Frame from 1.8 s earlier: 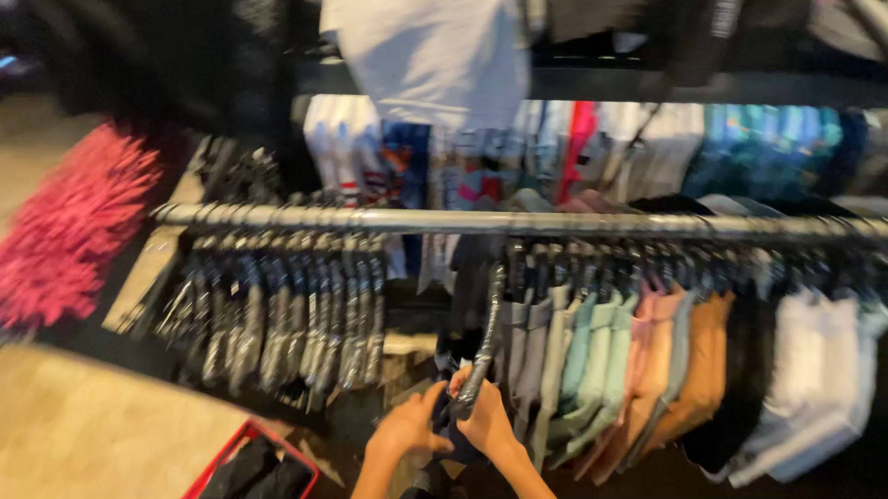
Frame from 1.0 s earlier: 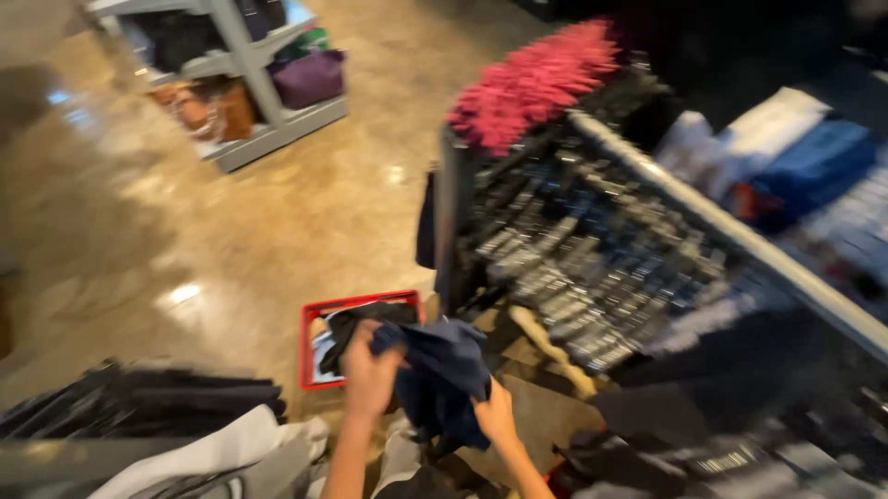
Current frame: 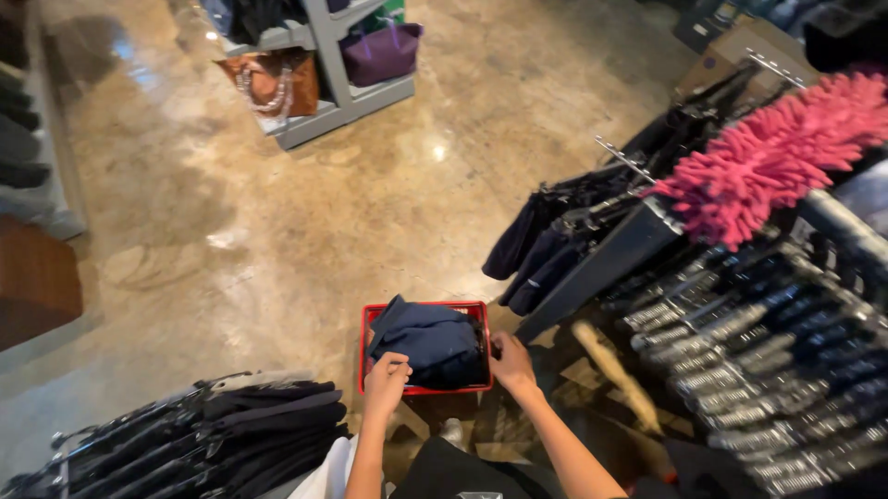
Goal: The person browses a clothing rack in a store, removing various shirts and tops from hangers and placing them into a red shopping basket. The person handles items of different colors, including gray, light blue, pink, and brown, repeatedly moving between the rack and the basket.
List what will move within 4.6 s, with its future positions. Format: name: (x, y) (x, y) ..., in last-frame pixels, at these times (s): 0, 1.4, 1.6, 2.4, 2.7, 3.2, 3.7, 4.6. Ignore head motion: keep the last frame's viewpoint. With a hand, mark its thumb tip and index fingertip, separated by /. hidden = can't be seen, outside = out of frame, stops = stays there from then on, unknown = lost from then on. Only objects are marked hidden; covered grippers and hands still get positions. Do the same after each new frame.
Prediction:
left hand: (404, 365)/(405, 359) outside outside outside outside outside outside outside

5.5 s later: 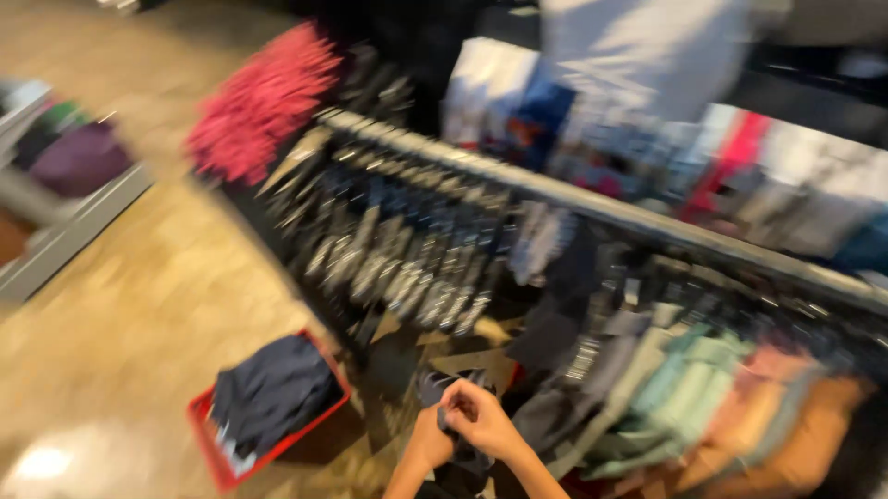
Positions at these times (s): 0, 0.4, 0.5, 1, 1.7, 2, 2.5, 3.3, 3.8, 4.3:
gray polo shirt: (458, 430) (383, 414) (362, 411) (213, 451) (207, 413) (264, 400) stops
black plastic-wrapped hanger: (594, 326) hidden hidden hidden hidden hidden hidden (596, 328) (498, 288) (487, 284)
left hand: (464, 426)/(457, 398) (341, 424)/(335, 405) (293, 429)/(295, 426) outside (73, 478)/(94, 459) (188, 486)/(199, 494) (325, 450)/(330, 449) (586, 376)/(572, 357) (489, 329)/(491, 334) (482, 358)/(476, 346)
right hand: (448, 415)/(447, 402) (401, 451)/(399, 376) (374, 451)/(368, 381) (247, 387)/(224, 378) (192, 373)/(159, 365) (312, 379)/(309, 359) (406, 410)/(407, 403) (554, 415)/(563, 420) (506, 309)/(528, 272) (491, 263)/(516, 226)

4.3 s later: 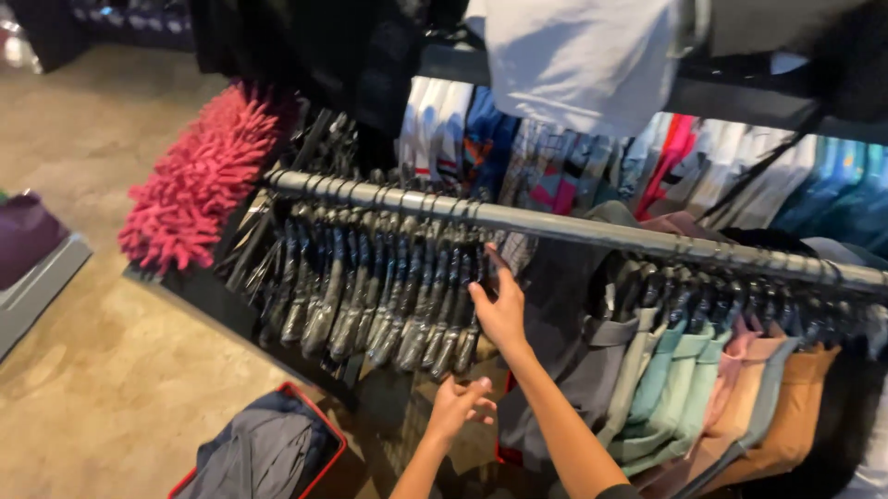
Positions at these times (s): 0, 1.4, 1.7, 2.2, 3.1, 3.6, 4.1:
gray polo shirt: (583, 381) (552, 415) (547, 409) (549, 403) (555, 400) (562, 396) (554, 400)
left hand: (479, 379)/(471, 367) (521, 363)/(528, 361) (539, 352)/(542, 346) (540, 360)/(536, 351) (544, 368)/(544, 354) (559, 370)/(554, 355) (606, 382)/(585, 383)
right hand: (473, 285)/(490, 245) (556, 342)/(562, 335) (554, 346)/(560, 341) (551, 362)/(557, 356) (570, 367)/(585, 380) (578, 408)/(603, 427) (565, 442)/(563, 437)

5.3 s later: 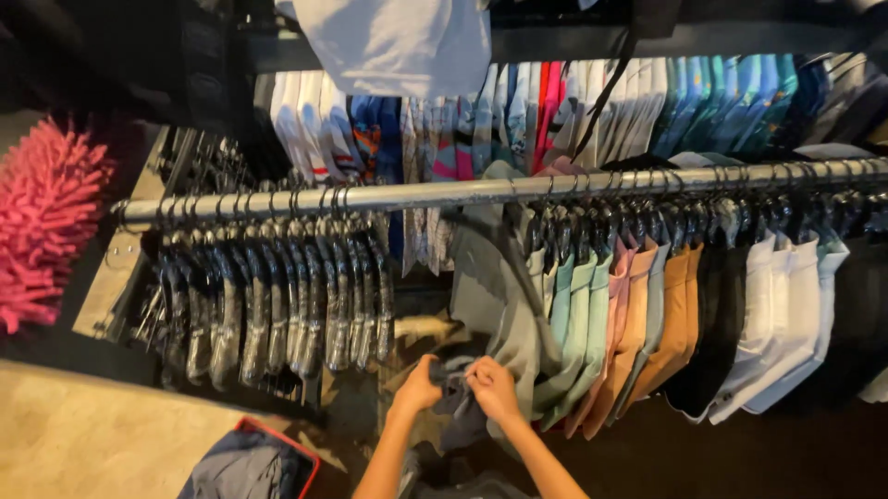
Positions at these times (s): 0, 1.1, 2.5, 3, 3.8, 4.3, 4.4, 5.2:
gray polo shirt: (458, 402) (243, 492) outside outside (303, 470) stops
sage gray-green polo shirt: (506, 319) (506, 319) (506, 319) (506, 319) (506, 319) (506, 319) (506, 319) (526, 368)
black plastic-wrapped hanger: (499, 249) (499, 249) (499, 249) (499, 249) (499, 249) (496, 300) (482, 298) (417, 317)
left hand: (444, 381)/(439, 364) (310, 489)/(307, 473) outside outside (432, 425)/(436, 417) (499, 364)/(489, 345) (480, 367)/(473, 347) (474, 414)/(471, 411)
right hand: (469, 377)/(492, 383) (326, 497)/(328, 482) outside outside/(153, 470) (451, 425)/(450, 417) (524, 396)/(524, 387) (519, 372)/(518, 363) (500, 295)/(504, 280)

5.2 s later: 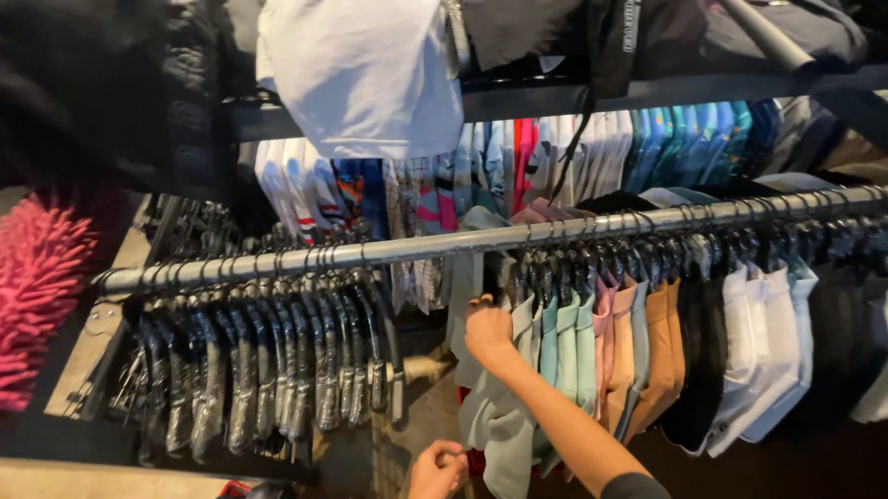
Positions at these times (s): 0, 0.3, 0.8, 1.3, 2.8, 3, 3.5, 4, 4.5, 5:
sage gray-green polo shirt: (497, 395) (506, 401) (509, 404) (504, 399) (500, 405) (487, 406) (490, 425) outside outside outside
black plastic-wrapped hanger: hidden (521, 304) (521, 304) (521, 304) (531, 345) (523, 351) (491, 354) stops
left hand: (459, 448)/(456, 445) (472, 380)/(474, 373) (483, 366)/(476, 362) (486, 369)/(474, 371) (529, 359)/(522, 341) (516, 361)/(515, 344) (467, 422)/(480, 405) outside outside outside
right hand: (477, 327)/(480, 312) (489, 359)/(494, 354) (492, 367)/(504, 364) (497, 369)/(507, 369) (517, 461)/(527, 471) (520, 454)/(525, 459) (511, 455)/(525, 452) (483, 455)/(500, 452) outside outside

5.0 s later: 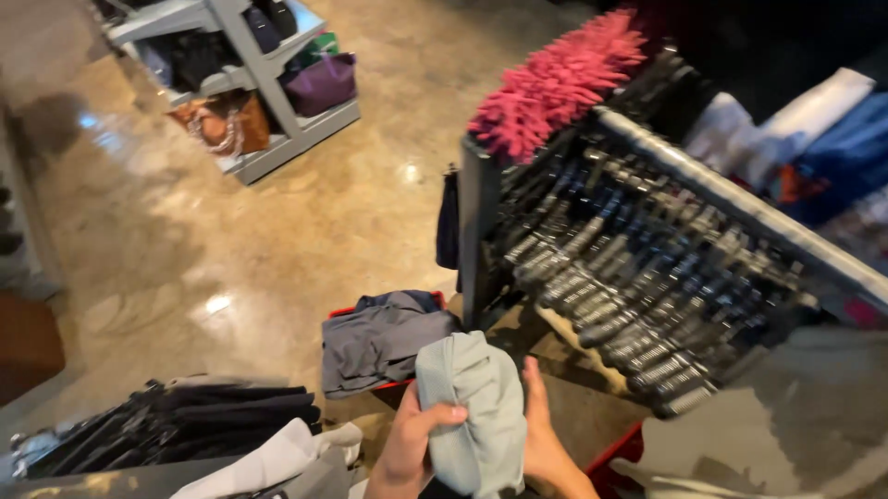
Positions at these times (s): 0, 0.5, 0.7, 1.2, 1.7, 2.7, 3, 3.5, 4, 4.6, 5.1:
sage gray-green polo shirt: (472, 409) (320, 362) (348, 326) (367, 279) (406, 318) (406, 318) (406, 318) (406, 318) (406, 318) (406, 318) hidden
black plastic-wrapped hanger: outside outside outside outside outside outside outside (805, 399) (783, 395) stops
left hand: (453, 410)/(461, 370) (225, 413)/(225, 387) (310, 379)/(312, 362) (267, 309)/(261, 293) (338, 393)/(334, 387) outside/(764, 487) outside/(756, 479) (688, 434)/(689, 419) (672, 464)/(676, 485) (791, 497)/outside outside
right hand: (488, 449)/(522, 365) (349, 306)/(340, 295) (272, 294)/(268, 291) (407, 231)/(397, 223) (491, 385)/(494, 368) outside outside (836, 447)/(873, 438) (834, 450)/(848, 449) outside outside

